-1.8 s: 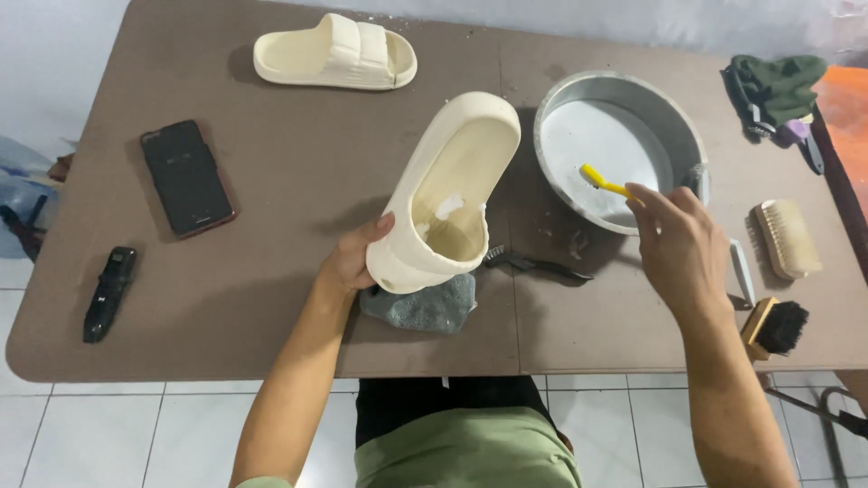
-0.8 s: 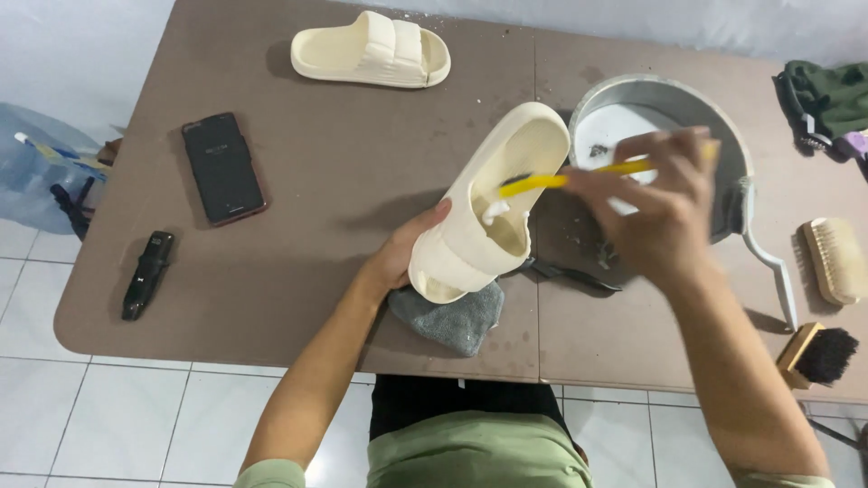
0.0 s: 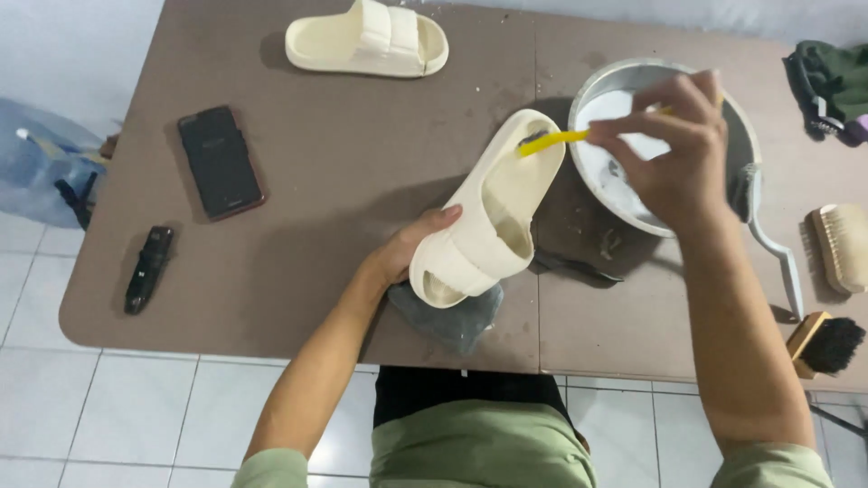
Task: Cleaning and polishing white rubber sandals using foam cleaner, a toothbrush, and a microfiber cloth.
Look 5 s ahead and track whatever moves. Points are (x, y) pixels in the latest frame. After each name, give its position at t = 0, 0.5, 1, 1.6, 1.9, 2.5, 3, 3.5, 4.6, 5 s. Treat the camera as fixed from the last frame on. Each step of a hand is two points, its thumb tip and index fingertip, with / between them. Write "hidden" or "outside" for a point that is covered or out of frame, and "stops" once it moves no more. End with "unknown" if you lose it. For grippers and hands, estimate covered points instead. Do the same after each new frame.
cream rubber slide sandal: (486, 210) (484, 215) (492, 219) (502, 223) (496, 223) (493, 219) (486, 216) (477, 218) (491, 225) (492, 217)
yellow toothbrush: (597, 133) (557, 161) (551, 203) (617, 180) (624, 172) (586, 180) (584, 153) (534, 180) (542, 214) (622, 152)
left hand: (461, 207)/(489, 225) (458, 203)/(483, 219) (469, 225)/(493, 226) (484, 245)/(503, 237) (475, 238)/(496, 230) (468, 233)/(487, 236) (468, 220)/(479, 219) (456, 216)/(478, 218) (472, 242)/(484, 236) (473, 236)/(484, 237)
right hand: (591, 138)/(600, 128) (540, 173)/(539, 172) (523, 227)/(519, 225) (597, 191)/(601, 185) (599, 176)/(606, 169) (560, 190)/(575, 194) (567, 167)/(563, 161) (509, 213)/(499, 206) (513, 243)/(516, 244) (597, 165)/(602, 156)

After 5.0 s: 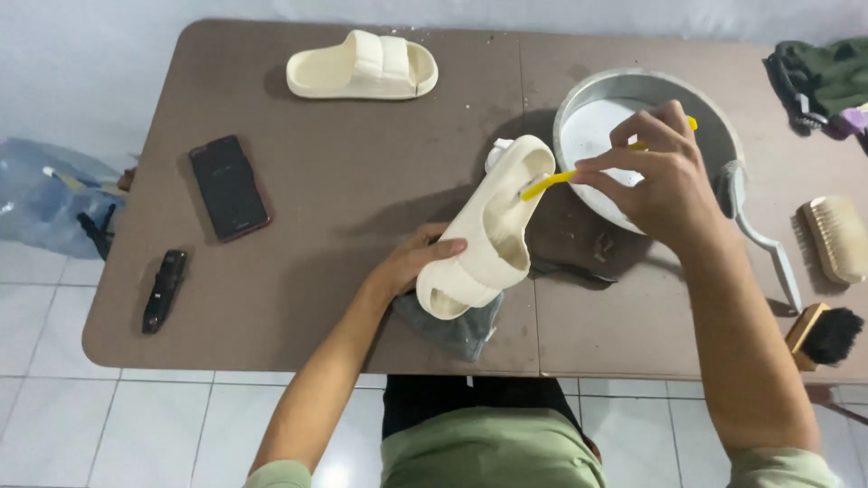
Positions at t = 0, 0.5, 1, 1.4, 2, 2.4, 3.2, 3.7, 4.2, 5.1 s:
cream rubber slide sandal: (486, 229) (487, 239) (486, 243) (489, 230) (487, 227) (486, 238) (488, 240) (482, 236) (489, 243) (496, 249)
yellow toothbrush: (604, 163) (591, 184) (528, 220) (558, 179) (571, 185) (498, 254) (508, 264) (549, 216) (527, 239) (548, 259)
left hand: (468, 248)/(479, 249) (464, 252)/(476, 257) (468, 255)/(485, 245) (470, 233)/(463, 232) (469, 241)/(481, 243) (476, 243)/(469, 233) (474, 250)/(472, 236) (464, 240)/(459, 234) (464, 261)/(478, 241) (477, 267)/(481, 241)
right hand: (581, 176)/(586, 167) (570, 194)/(571, 188) (511, 263)/(505, 256) (535, 196)/(540, 187) (543, 215)/(546, 213) (481, 267)/(478, 275) (577, 203)/(552, 266) (698, 215)/(611, 241) (648, 178)/(584, 231) (671, 230)/(601, 264)

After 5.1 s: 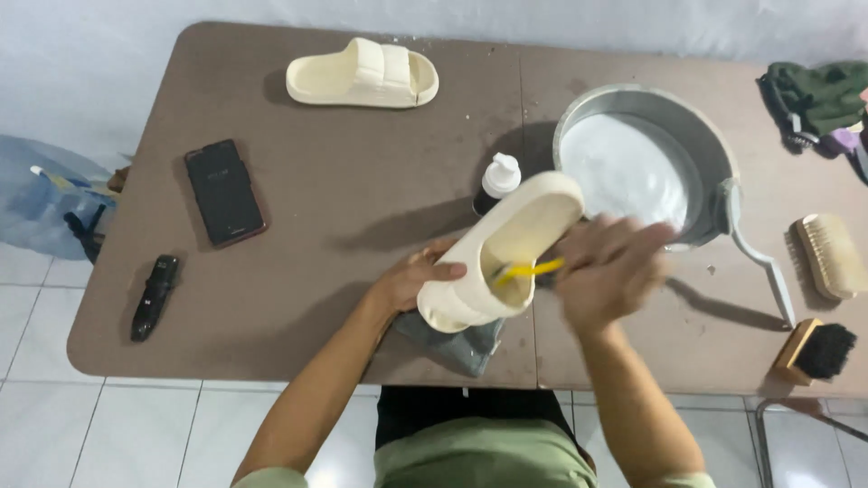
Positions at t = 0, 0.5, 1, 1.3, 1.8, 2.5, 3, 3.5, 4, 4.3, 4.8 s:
cream rubber slide sandal: (498, 253) (493, 262) (501, 253) (494, 244) (423, 187) (401, 165) (460, 230) (451, 229) (453, 222) (463, 228) (471, 228)
yellow toothbrush: (553, 266) (515, 277) (583, 244) (638, 282) (575, 272) (562, 280) (540, 293) stops
gray microfiber cloth: (453, 343) (453, 343) (453, 343) (453, 343) (453, 343) (484, 286) (435, 258) (453, 259) (452, 298) (449, 304) (429, 290)
left hand: (478, 271)/(482, 245) (481, 285)/(488, 249) (468, 275)/(492, 254) (468, 263)/(471, 235) (378, 196)/(434, 187) (361, 193)/(410, 171) (438, 270)/(450, 245) (428, 249)/(457, 229) (430, 249)/(456, 231) (440, 254)/(468, 231) (443, 254)/(470, 236)
right hand: (680, 240)/(607, 272) (596, 227)/(537, 268) (713, 224)/(744, 197) (759, 330)/(667, 354) (507, 313)/(518, 294) (542, 275)/(548, 277) (439, 166)/(440, 152) (487, 190)/(487, 183) (476, 263)/(444, 265) (462, 323)/(457, 257) (448, 292)/(459, 280)

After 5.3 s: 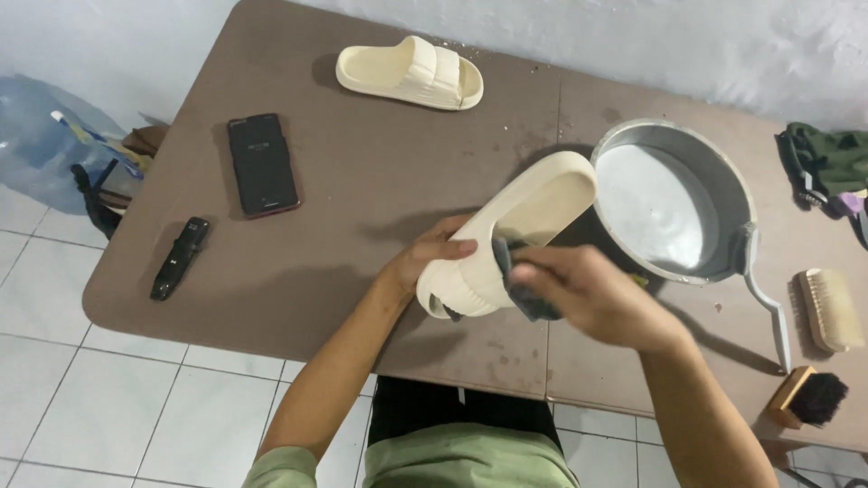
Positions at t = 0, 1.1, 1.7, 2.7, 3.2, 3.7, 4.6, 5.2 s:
cream rubber slide sandal: (502, 237) (494, 233) (473, 228) (481, 238) (480, 246) (441, 189) (401, 162) (422, 162)
gray microfiber cloth: (521, 282) (716, 253) (508, 224) (503, 259) (516, 250) (555, 271) (494, 301) (456, 269)
left hand: (478, 247)/(512, 226) (460, 241)/(494, 224) (436, 222)/(475, 224) (450, 220)/(487, 228) (472, 230)/(482, 229) (396, 187)/(438, 179) (369, 156)/(399, 143) (413, 168)/(425, 161)
right hand: (514, 271)/(506, 283) (686, 232)/(649, 204) (488, 279)/(502, 248) (480, 283)/(477, 268) (509, 270)/(508, 230) (618, 313)/(617, 335) (513, 265)/(549, 242) (420, 259)/(447, 229)

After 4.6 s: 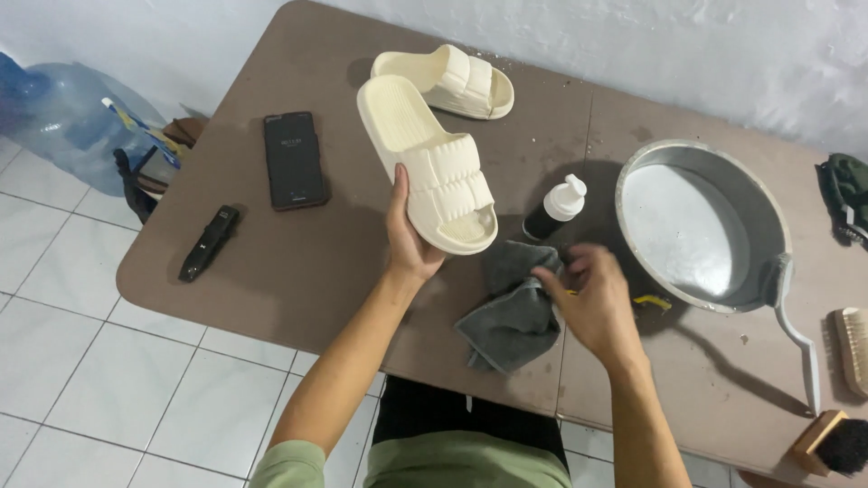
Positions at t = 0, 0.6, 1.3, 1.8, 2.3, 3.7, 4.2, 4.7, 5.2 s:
cream rubber slide sandal: (429, 165) (449, 166) (424, 155) (427, 172) (420, 167) (456, 173) (456, 173) (458, 173) (449, 173)
yellow toothbrush: (635, 300) (635, 300) (635, 300) (635, 300) (635, 300) (631, 297) (722, 253) (723, 250) (580, 273)
gray microfiber cloth: (513, 309) (476, 275) (469, 287) (488, 312) stops
black foam cleaner bottle with white pump: (555, 207) (555, 207) (555, 207) (558, 207) (504, 255) (561, 210) stops
left hand: (399, 158)/(428, 147) (441, 172)/(452, 166) (404, 166)/(435, 154) (386, 158)/(431, 141) (404, 161)/(441, 149) (425, 164)/(464, 154) (423, 168)/(478, 156) (424, 173)/(474, 160) (421, 177)/(458, 157)
right hand: (534, 274)/(573, 253) (441, 262)/(470, 235) (482, 301)/(466, 276) (528, 225)/(594, 180) (492, 278)/(488, 215) (596, 320)/(589, 301) (742, 275)/(754, 278) (743, 280)/(735, 270) (597, 305)/(591, 289)

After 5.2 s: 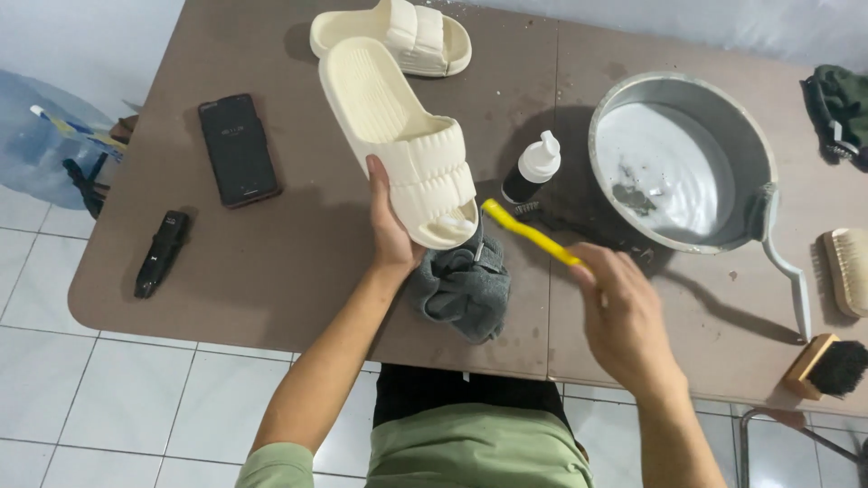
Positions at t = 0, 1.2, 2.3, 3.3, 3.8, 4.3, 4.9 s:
cream rubber slide sandal: (401, 144) (412, 147) (410, 145) (382, 145) (378, 145) (401, 139) (387, 139)
yellow toothbrush: (545, 243) (504, 232) (468, 245) (478, 236) (497, 223) (504, 208) (452, 246)
left hand: (369, 152)/(411, 125) (383, 151)/(420, 131) (377, 152)/(418, 130) (345, 146)/(385, 124) (339, 145)/(385, 119) (370, 146)/(408, 123) (347, 154)/(393, 121)
right hand: (575, 268)/(569, 252) (520, 247)/(503, 232) (466, 253)/(454, 233) (503, 247)/(477, 231) (508, 243)/(498, 215) (525, 213)/(496, 203) (468, 262)/(449, 256)

